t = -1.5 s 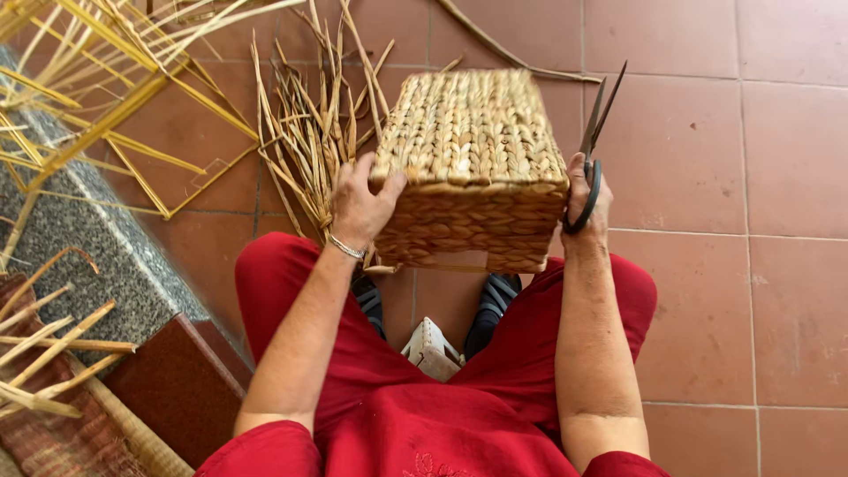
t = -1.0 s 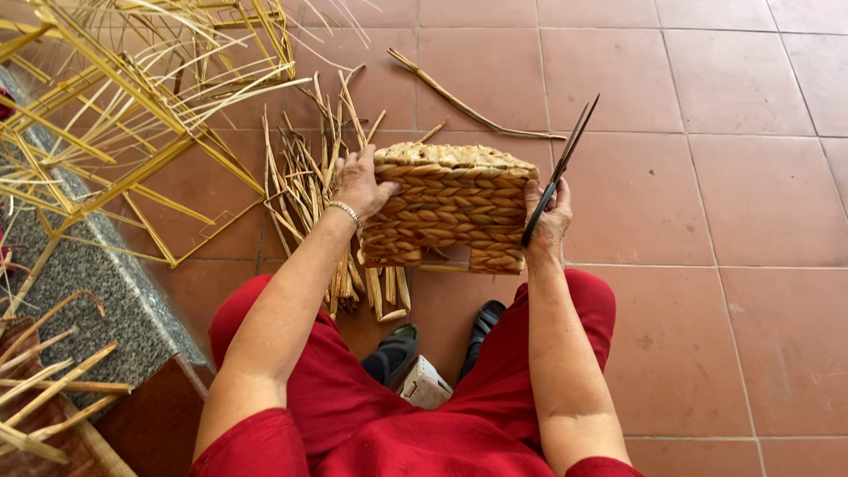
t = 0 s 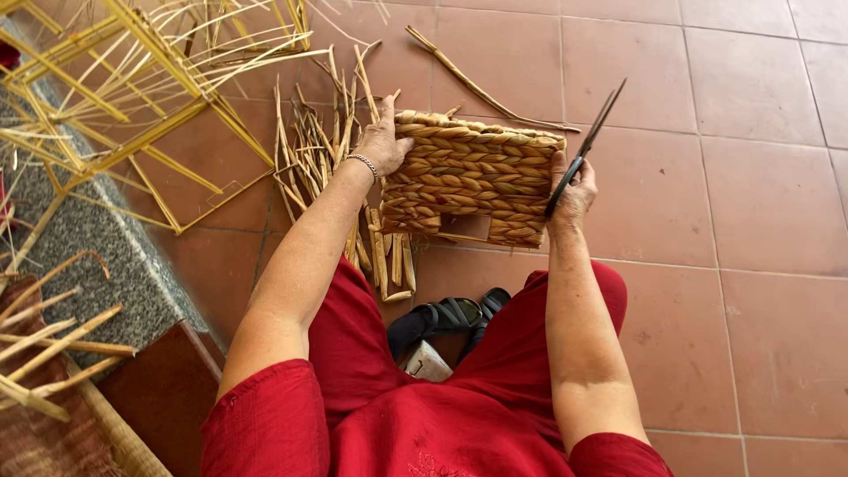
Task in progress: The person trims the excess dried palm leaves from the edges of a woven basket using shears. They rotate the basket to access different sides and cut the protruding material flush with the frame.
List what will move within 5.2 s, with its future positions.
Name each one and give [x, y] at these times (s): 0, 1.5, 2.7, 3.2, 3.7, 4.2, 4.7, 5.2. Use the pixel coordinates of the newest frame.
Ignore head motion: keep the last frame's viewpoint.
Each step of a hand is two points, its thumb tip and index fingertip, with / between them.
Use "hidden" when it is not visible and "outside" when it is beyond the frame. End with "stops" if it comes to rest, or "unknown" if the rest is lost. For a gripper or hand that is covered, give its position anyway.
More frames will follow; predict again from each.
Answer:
woven rectangular basket: [469, 179] [486, 151] [489, 136] [486, 134] [482, 137] [483, 141] [477, 152] [468, 179]
black metal shears: [580, 156] [591, 136] [598, 121] [487, 208] [477, 210] [469, 215] [488, 199] [588, 156]
left hand: [410, 144]/[390, 96] [422, 173]/[401, 143] [406, 186]/[407, 186] [397, 190]/[402, 187] [397, 195]/[400, 191] [399, 199]/[401, 197] [376, 173]/[361, 138] [396, 225]/[375, 188]
right hand: [560, 155]/[574, 155] [573, 127]/[581, 134] [567, 150]/[594, 132] [501, 228]/[495, 192] [490, 231]/[479, 193] [473, 245]/[471, 200] [493, 226]/[497, 185] [569, 165]/[585, 155]

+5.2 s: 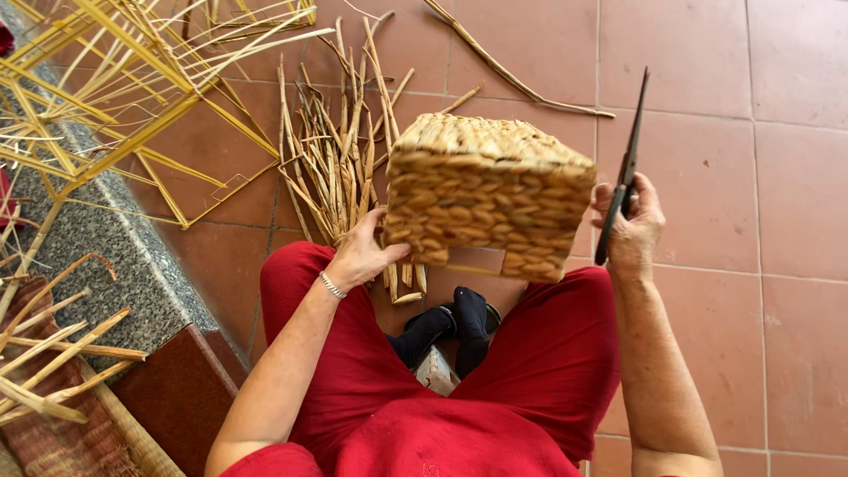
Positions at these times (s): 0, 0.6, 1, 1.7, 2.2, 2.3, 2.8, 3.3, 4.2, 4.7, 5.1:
woven rectangular basket: [488, 196] [485, 227] [486, 235] [487, 239] [484, 239] [483, 239] [469, 237] [484, 246] [475, 128] [493, 188] [507, 194]
black metal shears: [624, 175] [603, 228] [589, 255] [527, 262] [525, 259] [523, 261] [553, 238] [581, 199] [611, 165] [588, 232] [634, 225]
left hand: [407, 243]/[385, 201] [396, 277]/[387, 264] [456, 237]/[453, 227] [465, 219]/[456, 216] [460, 227]/[454, 223] [461, 225]/[453, 222] [391, 183]/[391, 167] [415, 194]/[416, 199] [355, 162]/[368, 135] [374, 204]/[391, 207] [400, 225]/[404, 211]
right hand: [602, 186]/[620, 172] [586, 253]/[603, 226] [579, 294]/[600, 245] [527, 297]/[542, 259] [518, 307]/[540, 247] [516, 305]/[542, 256] [547, 265]/[562, 238] [572, 193]/[570, 206] [621, 170]/[601, 159] [596, 217]/[572, 226] [627, 235]/[615, 225]

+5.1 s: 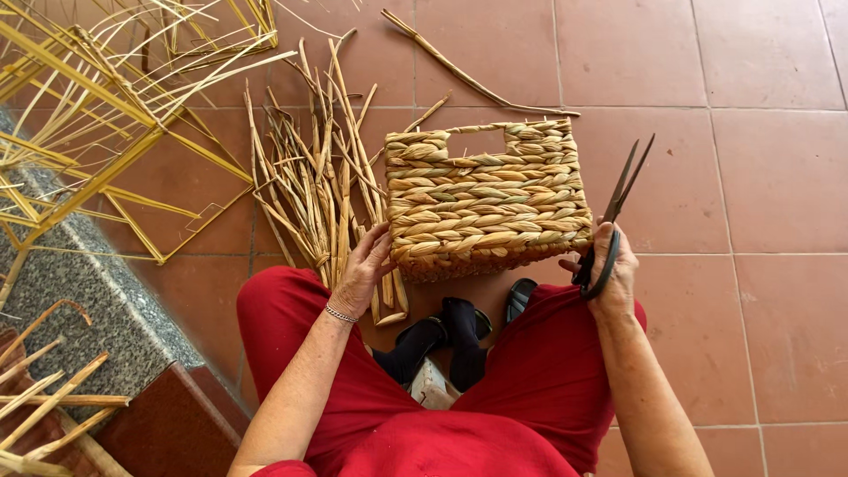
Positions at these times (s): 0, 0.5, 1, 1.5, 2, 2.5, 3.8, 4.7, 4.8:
woven rectangular basket: [485, 199] [475, 198] [476, 198] [477, 201] [475, 202] [473, 205] [486, 218] [495, 217] [493, 219]
black metal shears: [610, 219] [579, 241] [597, 268] [576, 265] [568, 265] [561, 263] [517, 282] [548, 261] [560, 244]
left hand: [383, 238]/[387, 225] [421, 211]/[421, 208] [488, 219]/[486, 216] [486, 211]/[494, 204] [491, 212]/[495, 205] [477, 203]/[476, 202] [441, 248]/[437, 246] [413, 261]/[407, 260] [412, 256]/[406, 255]
right hand: [604, 229]/[593, 220] [569, 277]/[594, 225] [594, 312]/[616, 257] [577, 303]/[594, 251] [570, 302]/[586, 252] [561, 301]/[580, 251] [530, 319]/[529, 267] [543, 299]/[557, 246] [550, 283]/[569, 233]

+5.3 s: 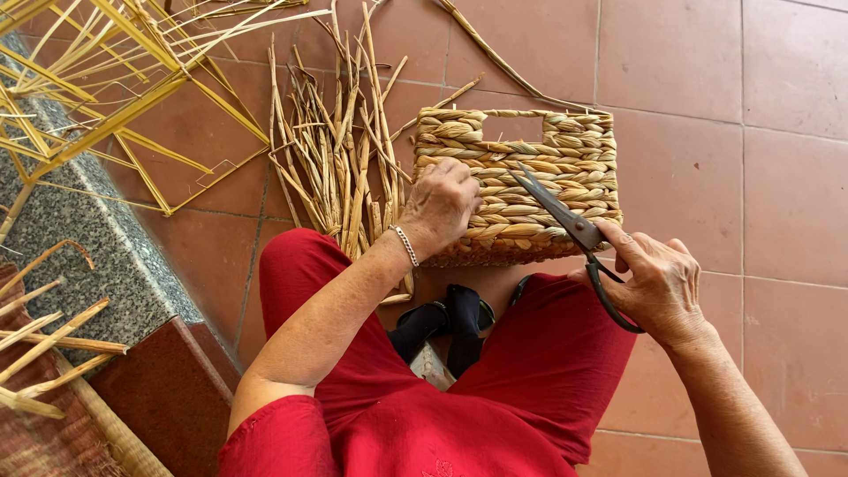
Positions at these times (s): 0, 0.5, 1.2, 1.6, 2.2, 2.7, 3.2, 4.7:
woven rectangular basket: [517, 186] [510, 191] [530, 192] [542, 190] [576, 186] [594, 183] [557, 200] [556, 277]
black metal shears: [583, 233] [544, 243] [605, 210] [633, 219] [714, 207] [765, 217] [688, 239] [504, 321]
left hand: [475, 202]/[467, 197] [436, 163]/[435, 177] [435, 228]/[441, 215] [482, 247]/[491, 215] [434, 229]/[408, 237] [457, 210]/[447, 204] [453, 217]/[432, 210] [484, 229]/[476, 245]
right hand: [576, 274]/[597, 224] [542, 280]/[558, 231] [582, 243]/[617, 214] [593, 255]/[645, 228] [672, 231]/[716, 209] [733, 228]/[762, 210] [666, 249]/[682, 240] [511, 359]/[520, 321]

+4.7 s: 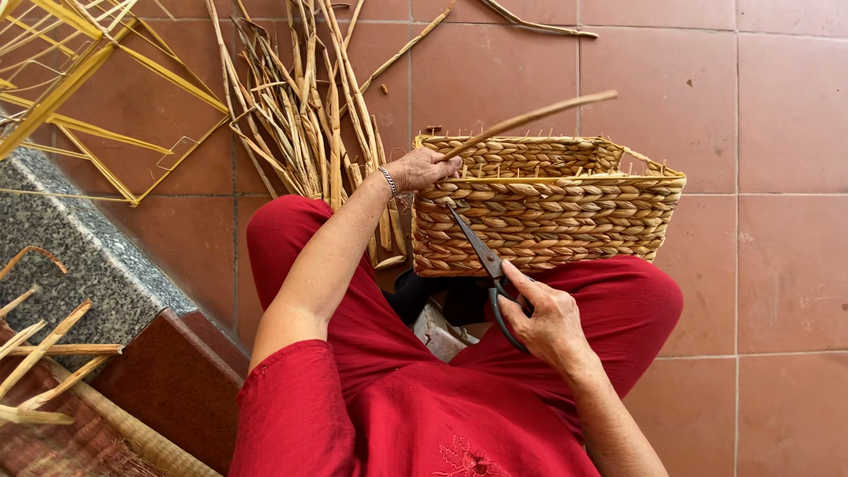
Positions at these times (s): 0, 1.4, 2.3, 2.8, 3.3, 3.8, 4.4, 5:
woven rectangular basket: [543, 205] [540, 207] [526, 201] [525, 203] [520, 210] [536, 192] [512, 122] [511, 129]
black metal shears: [490, 262] [476, 253] [539, 265] [560, 249] [567, 253] [750, 227] [723, 176] [669, 126]
left hand: [462, 162]/[455, 180] [458, 164]/[454, 183] [431, 133]/[432, 169] [508, 177]/[502, 178] [501, 164]/[498, 171] [469, 174]/[450, 143] [425, 103]/[371, 64] [398, 139]/[376, 140]
right hand: [500, 300]/[506, 260] [481, 291]/[486, 250] [541, 303]/[553, 260] [556, 291]/[574, 249] [568, 290]/[583, 251] [713, 247]/[736, 235] [693, 184]/[710, 177] [650, 140]/[664, 128]

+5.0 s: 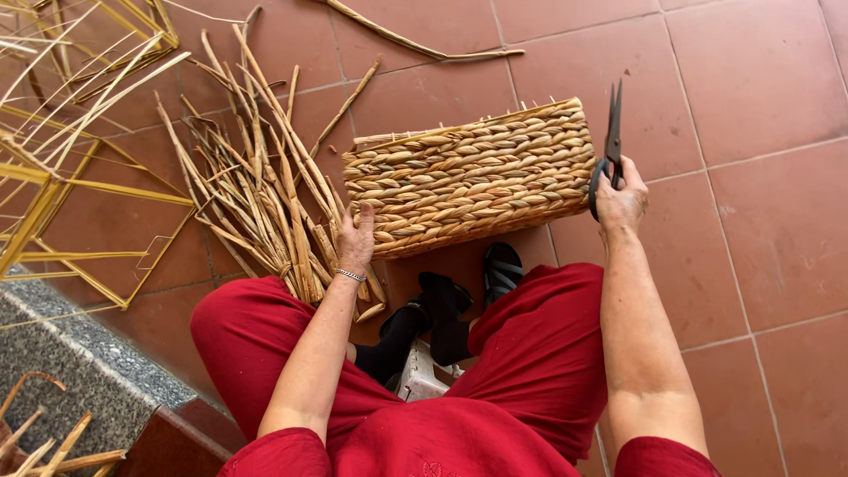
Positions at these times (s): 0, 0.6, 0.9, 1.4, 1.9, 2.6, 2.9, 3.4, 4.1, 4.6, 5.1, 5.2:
woven rectangular basket: [468, 179] [441, 159] [446, 170] [473, 174] [495, 164] [513, 258] [521, 271] [534, 284] [532, 276] [522, 281] [496, 280] [490, 284]
black metal shears: [612, 151] [600, 171] [601, 176] [656, 184] [713, 225] [670, 367] [668, 391] [591, 431] outside stops
left hand: [367, 207]/[351, 208] [429, 239]/[353, 182] [498, 247]/[455, 203] [518, 266]/[527, 203] [412, 193]/[384, 163] [430, 296]/[405, 230] [431, 288]/[418, 240] [522, 312]/[542, 283] [515, 314]/[541, 286] [507, 323]/[532, 299] [492, 307]/[493, 294] [499, 299]/[499, 286]
right hand: [598, 167]/[609, 153] [592, 176]/[597, 166] [595, 174]/[600, 166] [583, 191]/[640, 153] [601, 215]/[650, 195] [589, 349]/[626, 323] [629, 375]/[648, 372] [541, 410]/[571, 410] [547, 316]/[561, 297] [542, 314]/[547, 298] [573, 314]/[608, 275] [559, 317]/[586, 274]

